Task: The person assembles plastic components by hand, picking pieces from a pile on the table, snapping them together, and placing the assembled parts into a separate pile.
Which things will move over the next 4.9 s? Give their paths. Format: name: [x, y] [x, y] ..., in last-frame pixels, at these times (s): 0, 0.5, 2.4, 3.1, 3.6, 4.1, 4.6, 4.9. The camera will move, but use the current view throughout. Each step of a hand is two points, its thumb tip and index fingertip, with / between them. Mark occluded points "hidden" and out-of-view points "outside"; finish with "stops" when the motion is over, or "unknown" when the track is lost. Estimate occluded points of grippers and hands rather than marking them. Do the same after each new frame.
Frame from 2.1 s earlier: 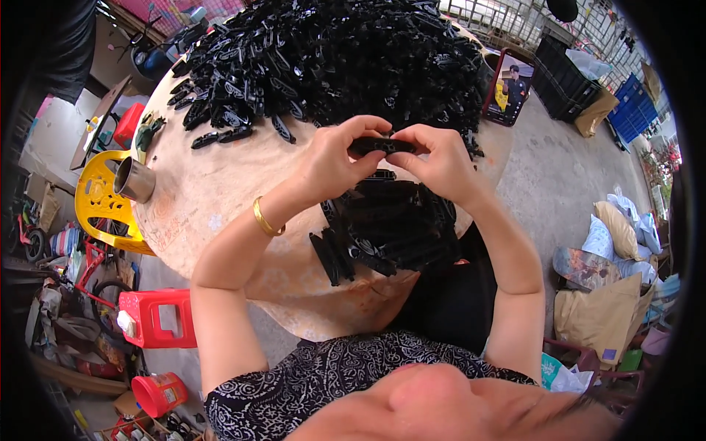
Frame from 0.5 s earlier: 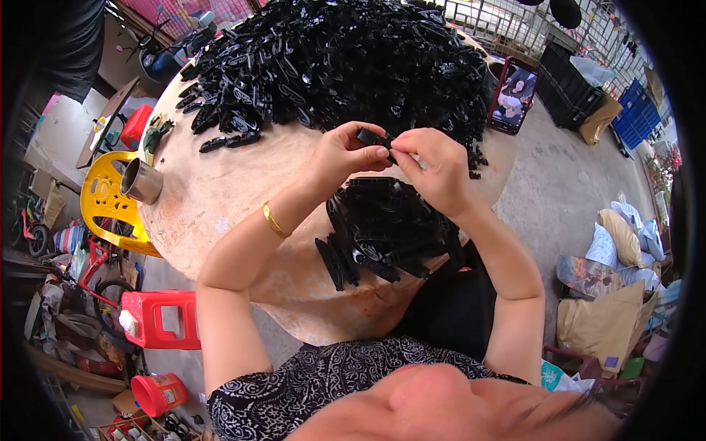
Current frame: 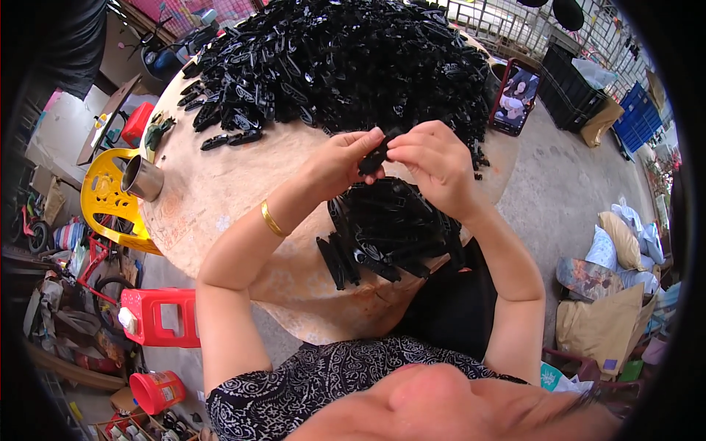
black plastic shell: hidden hidden [370, 152] [379, 158] [382, 157] [387, 158] [398, 188] [386, 172]
left hand: [372, 126]/[388, 144] [383, 162]/[391, 152] [366, 120]/[373, 134] [382, 156]/[392, 153] [374, 136]/[394, 144] [382, 165]/[388, 137] [390, 190]/[405, 168] [290, 111]/[304, 96]
right hand: [408, 154]/[397, 149] [402, 161]/[395, 145] [398, 150]/[400, 147] [400, 160]/[394, 152] [401, 152]/[398, 142] [398, 164]/[394, 149] [398, 146]/[395, 137] [368, 150]/[370, 139]

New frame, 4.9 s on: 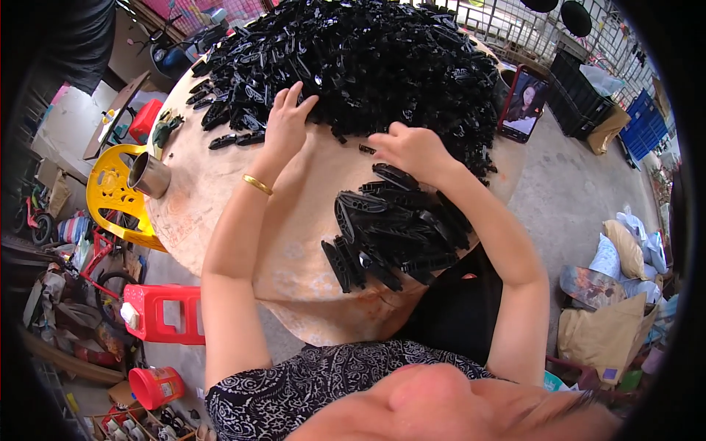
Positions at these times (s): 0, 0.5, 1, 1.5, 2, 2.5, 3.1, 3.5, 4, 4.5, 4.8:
black plastic shell: hidden [330, 103] [386, 142] [386, 140] [381, 138] hidden hidden hidden hidden hidden hidden
small black plastic insert: [366, 149] [384, 144] [402, 152] hidden hidden hidden hidden hidden hidden hidden hidden
large heap of black plastic parts: [347, 68] [347, 68] [347, 68] [347, 68] [347, 68] [347, 68] [347, 68] [347, 68] [323, 69] [329, 79] [337, 83]
left hand: [301, 112]/[315, 97] [344, 113]/[333, 101] [392, 148]/[395, 136] [385, 138]/[393, 138] [387, 141]/[386, 132] [366, 205]/[361, 171] [466, 325]/[482, 276] [239, 91]/[235, 91] [234, 70]/[246, 74] [241, 66]/[256, 66] [253, 61]/[273, 64]
right hand: [378, 154]/[380, 143] [386, 152]/[391, 145] [410, 146]/[410, 140] [410, 150]/[408, 143] [401, 150]/[400, 137] [386, 197]/[370, 173] [483, 260]/[478, 250] [425, 205]/[423, 179] [334, 12]/[363, 6] [297, 34]/[321, 24] [285, 51]/[310, 45]

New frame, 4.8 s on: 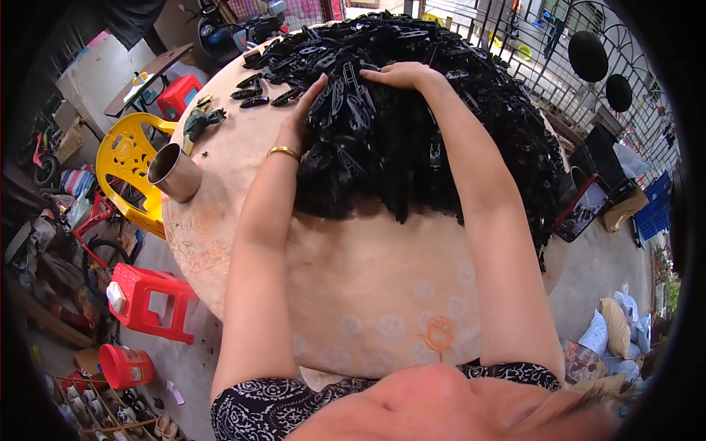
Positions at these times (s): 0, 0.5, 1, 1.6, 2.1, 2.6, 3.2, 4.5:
black plastic shell: hidden hidden hidden hidden [487, 267] [489, 278] [488, 277] [476, 318]
large heap of black plastic parts: [397, 127] [398, 170] [423, 226] [466, 207] stops
left hand: [313, 77]/[333, 86] [306, 109]/[326, 110] [389, 135]/[385, 98] [418, 347]/[453, 317] [463, 266]/[481, 253] [470, 248]/[473, 240] [470, 270]/[476, 252] [458, 320]/[471, 300]
right hand: [350, 75]/[373, 73] [327, 115]/[334, 114] [453, 183]/[450, 154] [512, 277]/[516, 262] [495, 241]/[498, 239] [491, 274]/[498, 266] [491, 276]/[499, 269] [489, 298]/[489, 279]

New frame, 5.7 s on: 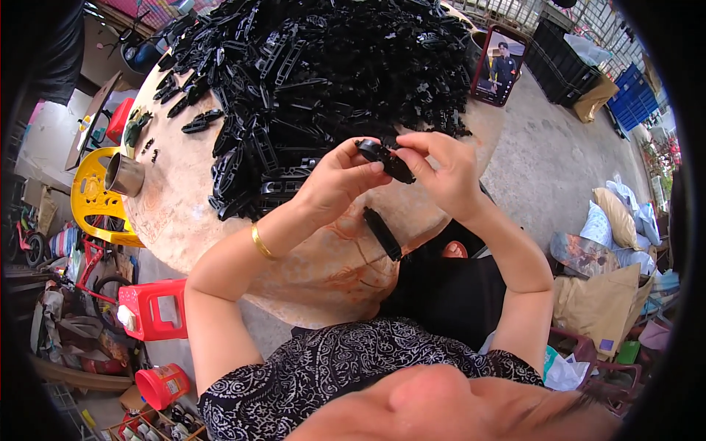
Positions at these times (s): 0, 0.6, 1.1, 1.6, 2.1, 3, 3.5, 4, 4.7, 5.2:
black plastic shell: [386, 161] [374, 172] [380, 175] [388, 178] [387, 208] stops
black plastic shell: hidden hidden hidden hidden hidden [386, 160] [371, 180] [370, 186] [389, 177] [393, 179]
left hand: [379, 164]/[382, 143] [372, 149]/[388, 159] [390, 187]/[397, 172] [386, 198]/[395, 169] [352, 154]/[362, 127] [376, 161]/[383, 143] [369, 158]/[394, 157] [378, 159]/[390, 168] [382, 190]/[393, 154] [381, 157]/[386, 132]
right hand: [403, 152]/[403, 138] [410, 167]/[397, 162] [409, 185]/[396, 174] [406, 190]/[399, 165] [426, 141]/[430, 134] [399, 165]/[408, 154] [401, 180]/[401, 166] [392, 190]/[392, 176] [407, 181]/[402, 161] [403, 119]/[401, 108]

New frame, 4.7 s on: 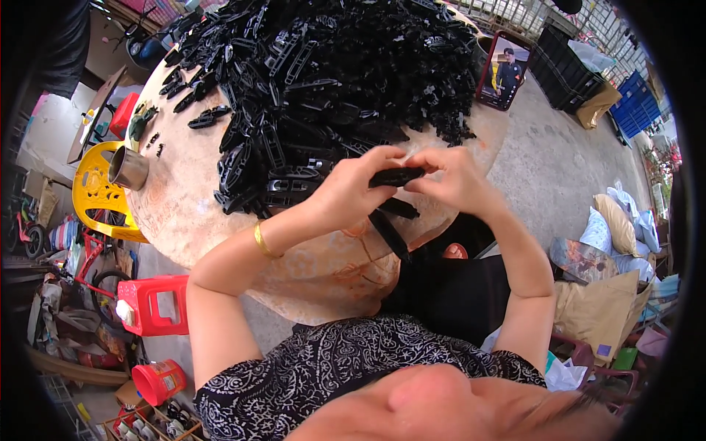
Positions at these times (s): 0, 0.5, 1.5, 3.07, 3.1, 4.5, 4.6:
black plastic shell: hidden hidden [369, 139] [411, 192] [411, 192] hidden hidden
left hand: [388, 189]/[401, 154] [388, 157]/[394, 133] [360, 135]/[360, 115] [369, 181]/[384, 158] [353, 169]/[369, 147] [372, 160]/[369, 134] [373, 163]/[369, 136]
right hand: [413, 181]/[409, 162] [410, 120]/[409, 109] [388, 135]/[387, 130] [414, 139]/[408, 124] [412, 140]/[408, 126] [400, 153]/[405, 147] [399, 154]/[403, 148]

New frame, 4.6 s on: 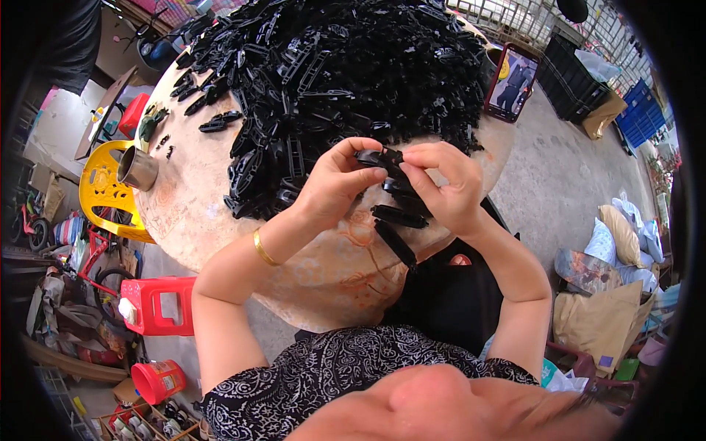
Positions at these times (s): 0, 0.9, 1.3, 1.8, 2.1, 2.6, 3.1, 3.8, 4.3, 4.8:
black plastic shell: [378, 161] [374, 189] [389, 183] [387, 199] [387, 199] hidden hidden hidden hidden hidden
black plastic shell: hidden hidden hidden hidden [349, 135] [384, 170] [386, 162] [389, 178] [411, 189] [410, 184]
small black plastic insert: hidden hidden hidden hidden [425, 141] [404, 158] [396, 159] hidden hidden hidden
left hand: [382, 173]/[378, 146] [382, 163]/[395, 169] [387, 196]/[393, 165] [358, 162]/[369, 142] [350, 138]/[351, 126] [371, 147]/[381, 149] [370, 152]/[377, 149] [389, 181]/[396, 171] [389, 215]/[405, 181] [354, 211]/[339, 197]
right hand: [407, 164]/[412, 159] [408, 186]/[400, 180] [403, 190]/[399, 167] [433, 161]/[432, 148] [423, 146]/[423, 140] [410, 161]/[401, 146] [404, 163]/[407, 154] [400, 187]/[397, 175] [417, 159]/[410, 137] [427, 141]/[425, 139]

